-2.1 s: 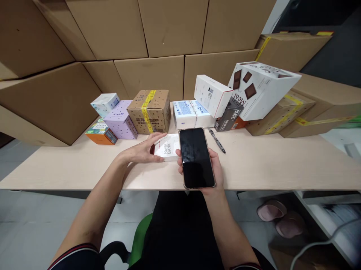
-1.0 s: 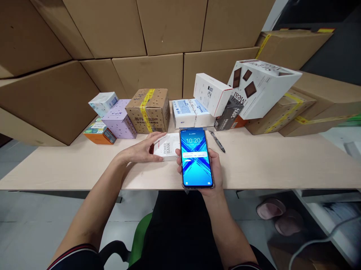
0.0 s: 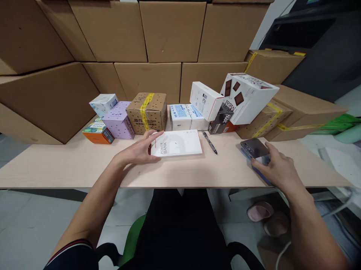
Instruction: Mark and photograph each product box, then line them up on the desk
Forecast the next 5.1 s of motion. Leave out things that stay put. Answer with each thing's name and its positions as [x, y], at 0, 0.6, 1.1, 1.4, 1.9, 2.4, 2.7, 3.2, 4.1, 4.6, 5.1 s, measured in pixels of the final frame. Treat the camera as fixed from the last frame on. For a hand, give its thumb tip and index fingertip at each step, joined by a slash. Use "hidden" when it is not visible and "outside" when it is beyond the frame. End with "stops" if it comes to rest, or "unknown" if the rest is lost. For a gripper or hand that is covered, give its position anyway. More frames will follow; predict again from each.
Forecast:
black smartphone: [262, 157] [267, 163] stops
white power bank box: [177, 143] [131, 136] [131, 135] stops
blue and white tissue pack: [180, 117] [180, 117] [180, 117] [180, 116] [181, 117] [183, 121] [188, 123] [192, 144] [190, 145] stops
left hand: [158, 160]/[163, 132] [122, 150]/[113, 131] [127, 148]/[126, 132] [178, 138]/[172, 121] [180, 133]/[176, 129] [180, 131]/[171, 131] [177, 133]/[170, 124] [172, 145]/[169, 126] [166, 134]/[169, 134] [176, 142]/[174, 140] [175, 149]/[175, 137]
right hand: [250, 159]/[260, 144] [204, 154]/[203, 144] [165, 145]/[161, 139] [179, 129]/[180, 116] [185, 135]/[182, 125] [184, 138]/[185, 138] [216, 116]/[214, 129] [206, 123]/[206, 139] [206, 123]/[198, 131] [197, 137]/[198, 139] [206, 125]/[210, 132]

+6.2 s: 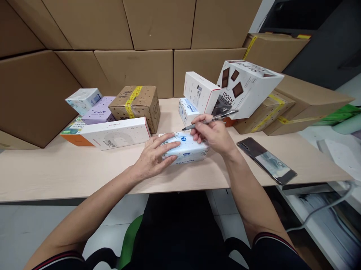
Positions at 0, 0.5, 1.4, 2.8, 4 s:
black smartphone: [266, 160] [266, 160] [266, 160] [262, 157] [189, 152]
blue and white tissue pack: [183, 147] [183, 147] [182, 147] [181, 141] [165, 140]
black pen: [210, 121] [215, 117] [213, 117] [214, 142] [214, 142]
left hand: [175, 157]/[180, 144] [175, 157]/[178, 143] [175, 156]/[178, 143] [172, 151]/[170, 135] [168, 153]/[170, 135]
right hand: [195, 120]/[196, 122] [197, 120]/[199, 126] [197, 120]/[199, 127] [249, 159]/[259, 146] [197, 136]/[168, 137]

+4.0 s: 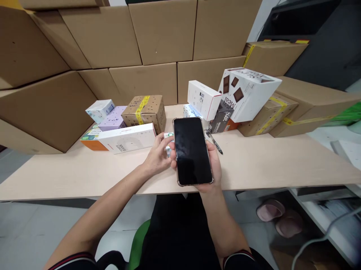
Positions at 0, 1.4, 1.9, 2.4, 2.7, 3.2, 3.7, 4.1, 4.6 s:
black smartphone: [193, 151] [201, 152] [264, 149] [260, 153] [272, 158] stops
blue and white tissue pack: [171, 143] [176, 143] [187, 145] [140, 161] [124, 151] stops
slim white box with red trim: [204, 99] [204, 99] [204, 99] [204, 99] [204, 99] [196, 93] [187, 134] [191, 136] [190, 139]
left hand: [174, 155]/[176, 138] [177, 155]/[176, 139] [178, 155]/[176, 139] [131, 169]/[130, 151] [114, 160]/[113, 146] [166, 153]/[172, 142] [171, 146]/[164, 138] [163, 138]/[162, 129] [166, 136]/[164, 137]
right hand: [201, 138]/[175, 139] [211, 141]/[188, 138] [257, 150]/[259, 138] [249, 149]/[251, 140] [218, 114]/[225, 100] [213, 109]/[215, 91] [210, 139]/[206, 123] [212, 143]/[209, 132] [211, 134]/[209, 136]

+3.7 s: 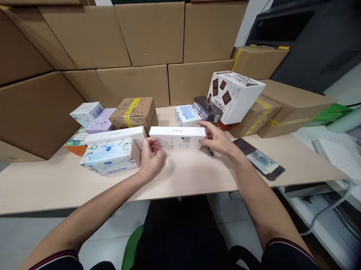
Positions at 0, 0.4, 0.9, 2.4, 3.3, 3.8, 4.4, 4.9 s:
black pen: [210, 151] [210, 151] [210, 151] [210, 151] [210, 151] [214, 131] [231, 136] [228, 136]
slim white box with red trim: [178, 137] [181, 139] [181, 143] [183, 139] [185, 144] [184, 143] stops
left hand: [161, 150]/[155, 142] [153, 142]/[152, 133] [156, 140]/[154, 141] [163, 150]/[160, 138] [162, 153]/[164, 141] [162, 153]/[163, 141] [162, 153]/[164, 142] [163, 154]/[165, 144]
right hand: [201, 142]/[196, 126] [202, 146]/[199, 135] [201, 137]/[200, 139] [206, 142]/[203, 130] [208, 147]/[209, 147] [213, 139]/[219, 137] [212, 133]/[210, 132] [208, 135]/[206, 134]

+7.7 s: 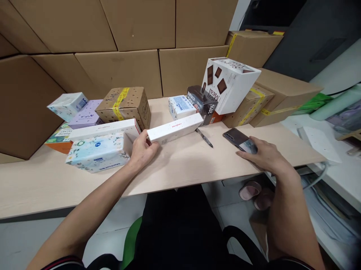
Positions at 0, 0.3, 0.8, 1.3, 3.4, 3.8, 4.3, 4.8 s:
black smartphone: [244, 144] [244, 145] [238, 143] [201, 146] [248, 137] [241, 146] [253, 154] [253, 154]
slim white box with red trim: [175, 128] [176, 128] [176, 129] [173, 132] [179, 131] [172, 132] [153, 123] [151, 111]
left hand: [156, 143]/[155, 136] [156, 143]/[155, 136] [156, 143]/[156, 135] [154, 145]/[157, 134] [161, 144]/[160, 135] [162, 147]/[157, 128] [156, 139]/[154, 128] [153, 137]/[158, 122]
right hand: [237, 150]/[247, 138] [237, 149]/[249, 135] [249, 137]/[225, 132] [216, 135]/[192, 132] [245, 141]/[248, 130] [233, 149]/[242, 140] [214, 138]/[217, 130] [172, 117]/[181, 106]

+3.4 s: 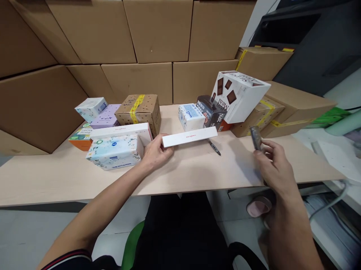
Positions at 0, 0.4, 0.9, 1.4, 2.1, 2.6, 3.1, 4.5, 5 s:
black smartphone: [258, 146] [251, 155] [263, 162] stops
slim white box with red trim: [190, 137] [184, 137] [167, 127] [165, 116] stops
blue and white tissue pack: [191, 117] [191, 117] [191, 117] [190, 115] [182, 132] [187, 141] [192, 139] [192, 140] [192, 145]
left hand: [171, 148]/[170, 139] [172, 150]/[169, 132] [167, 143]/[165, 133] [163, 140]/[169, 127] [176, 150]/[170, 134] [170, 147]/[170, 138] [169, 138]/[170, 129] [170, 137]/[171, 135] [173, 146]/[171, 136]
right hand: [254, 151]/[258, 140] [242, 158]/[251, 150] [222, 146]/[226, 138] [182, 123]/[191, 113] [179, 134]/[184, 131] [195, 125]/[197, 131] [204, 123]/[202, 133] [204, 126]/[204, 136] [207, 123]/[208, 135]

